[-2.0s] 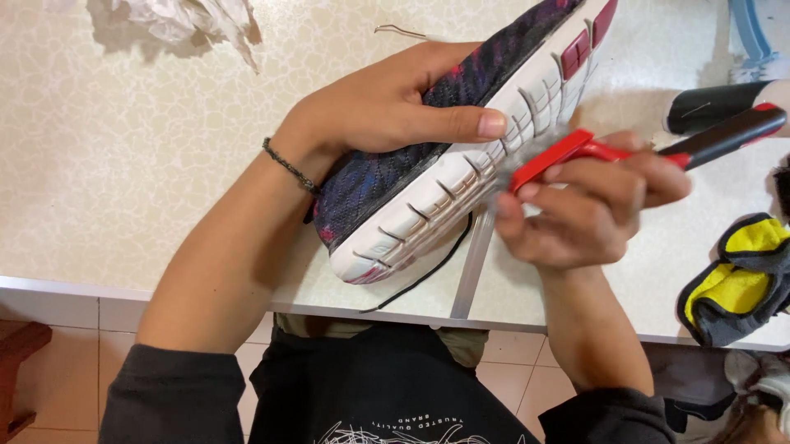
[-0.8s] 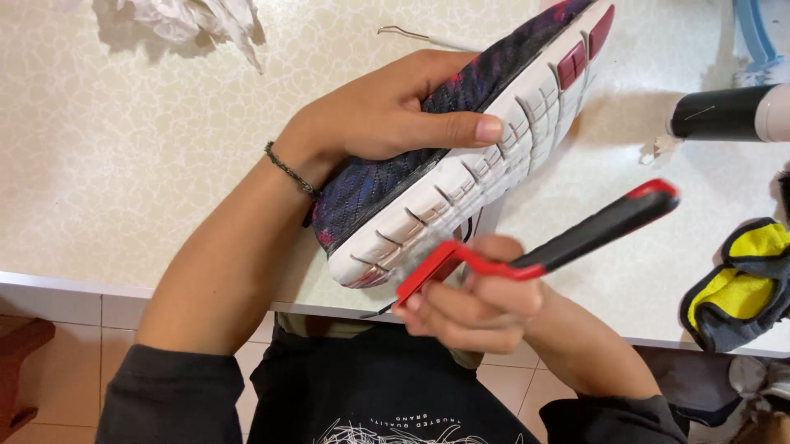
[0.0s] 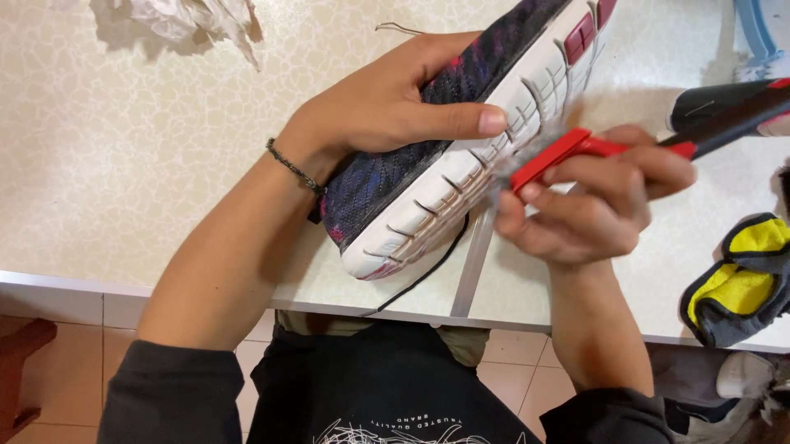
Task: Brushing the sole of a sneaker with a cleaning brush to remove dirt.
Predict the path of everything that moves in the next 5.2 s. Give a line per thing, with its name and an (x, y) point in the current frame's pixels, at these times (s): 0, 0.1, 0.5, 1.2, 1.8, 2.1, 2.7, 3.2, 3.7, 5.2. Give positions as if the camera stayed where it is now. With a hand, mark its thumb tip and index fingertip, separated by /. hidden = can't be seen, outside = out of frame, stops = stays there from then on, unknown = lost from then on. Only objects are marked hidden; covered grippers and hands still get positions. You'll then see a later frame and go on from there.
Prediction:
dark patterned sneaker with white sole: (467, 139) (459, 138) (461, 129) (461, 131) (461, 132) (460, 129) (464, 132) (463, 129) (464, 128) (451, 104)
red and black cleaning brush: (648, 152) (648, 150) (542, 222) (640, 149) (612, 174) (584, 203) (633, 163) (594, 188) (557, 211) (545, 186)
left hand: (503, 122)/(517, 94) (501, 132)/(524, 86) (498, 121)/(513, 89) (500, 113)/(517, 82) (493, 102)/(509, 76) (489, 97)/(509, 70) (495, 99)/(509, 74) (493, 98)/(510, 68) (500, 98)/(511, 73) (473, 39)/(484, 5)
right hand: (493, 195)/(517, 205) (504, 189)/(530, 198) (425, 280)/(442, 277) (497, 190)/(519, 202) (450, 212)/(471, 213) (437, 251)/(459, 253) (479, 195)/(506, 206) (450, 224)/(469, 234) (427, 258)/(440, 268) (517, 204)/(508, 192)

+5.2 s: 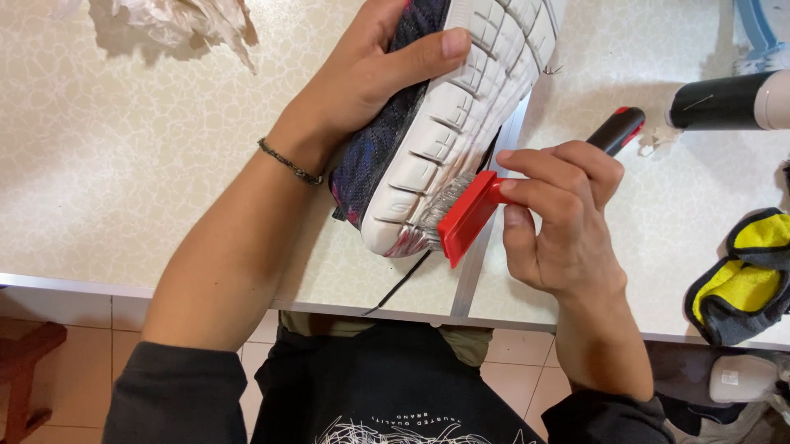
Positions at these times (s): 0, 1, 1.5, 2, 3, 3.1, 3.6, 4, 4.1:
dark patterned sneaker with white sole: (447, 104) (450, 105) (448, 107) (449, 111) stops
red and black cleaning brush: (543, 185) (568, 193) (565, 189) (564, 208) (574, 193) (573, 192) (566, 188) (521, 249) (539, 222)
left hand: (466, 39)/(479, 5) (467, 42)/(477, 11) (469, 46)/(476, 15) (472, 54)/(479, 18) (482, 70)/(484, 40) (481, 67)/(484, 37) (479, 66)/(483, 32) (479, 59)/(477, 30) (480, 60)/(479, 29)
right hand: (515, 203)/(506, 191) (483, 204)/(560, 175) (502, 183)/(569, 164) (495, 200)/(560, 185) (440, 253)/(525, 185) (439, 259)/(529, 183) (429, 246)/(525, 183) (408, 299)/(452, 243) (421, 275)/(473, 223)

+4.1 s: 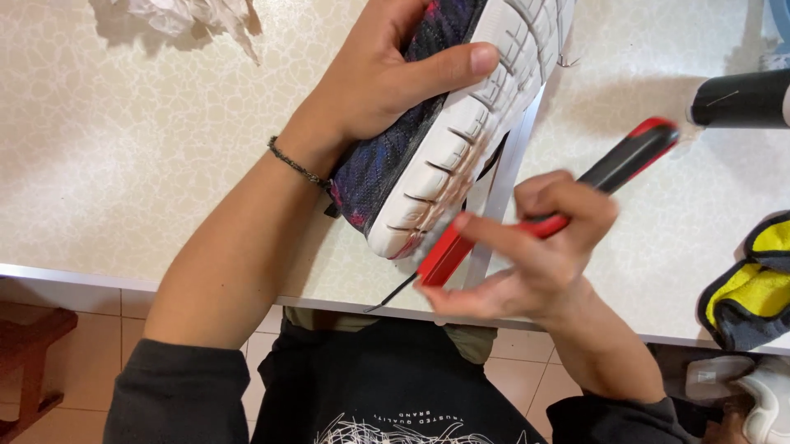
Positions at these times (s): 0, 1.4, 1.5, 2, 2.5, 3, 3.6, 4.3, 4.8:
red and black cleaning brush: (549, 222) (585, 183) (583, 184) (571, 215) (593, 188) (611, 220) (507, 273) (502, 283) (553, 258)
left hand: (490, 49)/(490, 16) (488, 119)/(498, 9) (488, 129)/(500, 27) (481, 162)/(508, 64) (470, 102)/(471, 8) (495, 99)/(489, 22) (487, 81)/(479, 33) (487, 71)/(477, 23) (485, 66)/(475, 26)
right hand: (424, 274)/(480, 222) (437, 230)/(516, 178) (437, 228)/(511, 178) (426, 247)/(486, 210) (448, 242)/(518, 182) (434, 247)/(508, 203) (394, 308)/(449, 285) (386, 313)/(421, 278) (400, 285)/(442, 270)

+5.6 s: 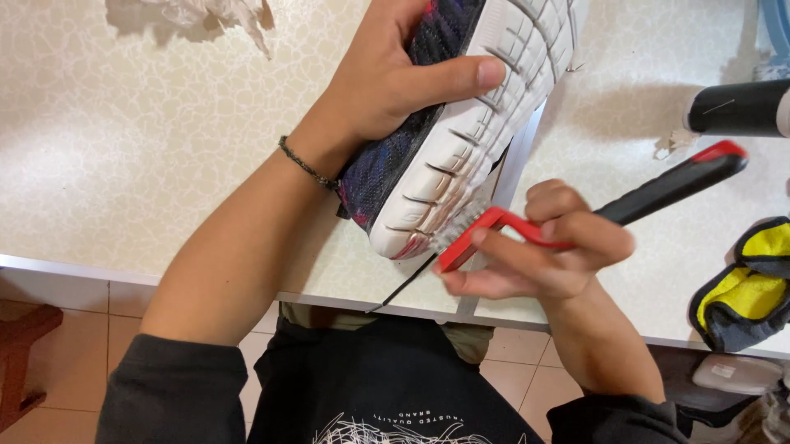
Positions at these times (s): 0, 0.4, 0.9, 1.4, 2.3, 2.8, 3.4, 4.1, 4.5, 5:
dark patterned sneaker with white sole: (462, 106) (469, 103) (462, 105) (471, 108) (460, 100) (471, 115) (465, 109) (461, 117) (465, 127) (463, 125)
red and black cleaning brush: (580, 229) (551, 240) (543, 250) (566, 224) (566, 239) (592, 198) (609, 175) (518, 244) (569, 202) (622, 160)
left hand: (499, 65)/(487, 30) (505, 62)/(497, 24) (503, 66)/(500, 26) (510, 76)/(497, 55) (504, 59)/(492, 39) (517, 92)/(502, 71) (516, 87)/(497, 68) (515, 98)/(500, 77) (516, 108)/(491, 94) (516, 118)/(475, 101)
right hand: (437, 266)/(474, 239) (414, 286)/(449, 253) (411, 288)/(450, 264) (426, 269)/(475, 230) (454, 235)/(453, 253) (441, 236)/(494, 202) (459, 220)/(521, 172) (407, 290)/(436, 257) (440, 244)/(483, 215) (471, 197)/(527, 163)

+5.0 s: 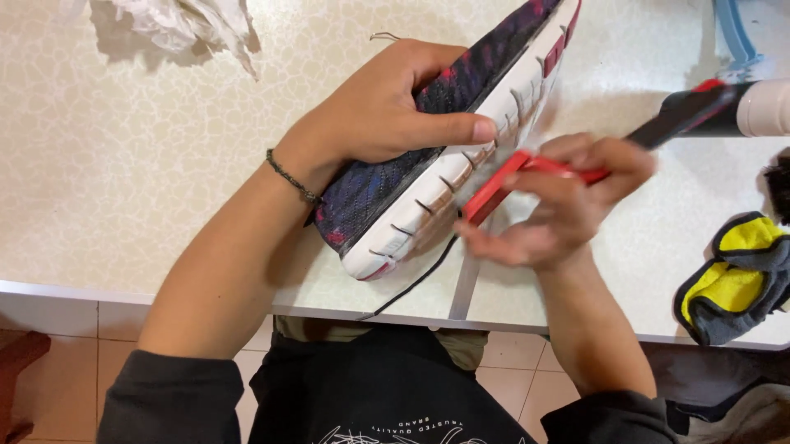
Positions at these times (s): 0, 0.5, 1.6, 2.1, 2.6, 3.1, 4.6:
dark patterned sneaker with white sole: (449, 141) (451, 127) (448, 121) (448, 112) (446, 119) (452, 128) (451, 115)
red and black cleaning brush: (599, 170) (600, 179) (522, 235) (551, 214) (545, 209) (596, 184) (581, 191)
left hand: (498, 133)/(460, 118) (491, 94)/(476, 87) (487, 84)/(462, 83) (486, 72)/(443, 77) (489, 81)/(458, 81) (501, 98)/(474, 89) (484, 63)/(446, 72)
right hand: (460, 208)/(511, 175) (454, 218)/(508, 183) (415, 280)/(444, 246) (425, 253)/(458, 231) (430, 254)/(469, 223) (451, 222)/(501, 193) (448, 231)/(502, 192)

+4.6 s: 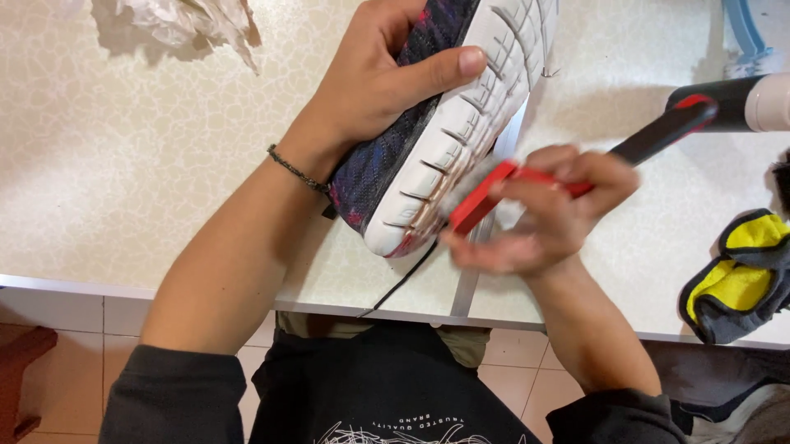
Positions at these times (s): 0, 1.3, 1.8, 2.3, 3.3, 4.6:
dark patterned sneaker with white sole: (449, 106) (450, 114) (451, 95) (443, 97) (445, 88) (443, 84)
red and black cleaning brush: (583, 183) (587, 179) (590, 234) (499, 291) (561, 277) (499, 306)
left hand: (482, 52)/(444, 62) (487, 67)/(460, 70) (472, 27)/(458, 21) (471, 29)/(455, 32) (464, 16)/(446, 23) (456, 5)/(446, 11)
right hand: (447, 225)/(502, 184) (441, 227)/(492, 189) (519, 195)/(486, 221) (440, 279)/(416, 274) (418, 274)/(440, 261) (411, 265)/(425, 276)

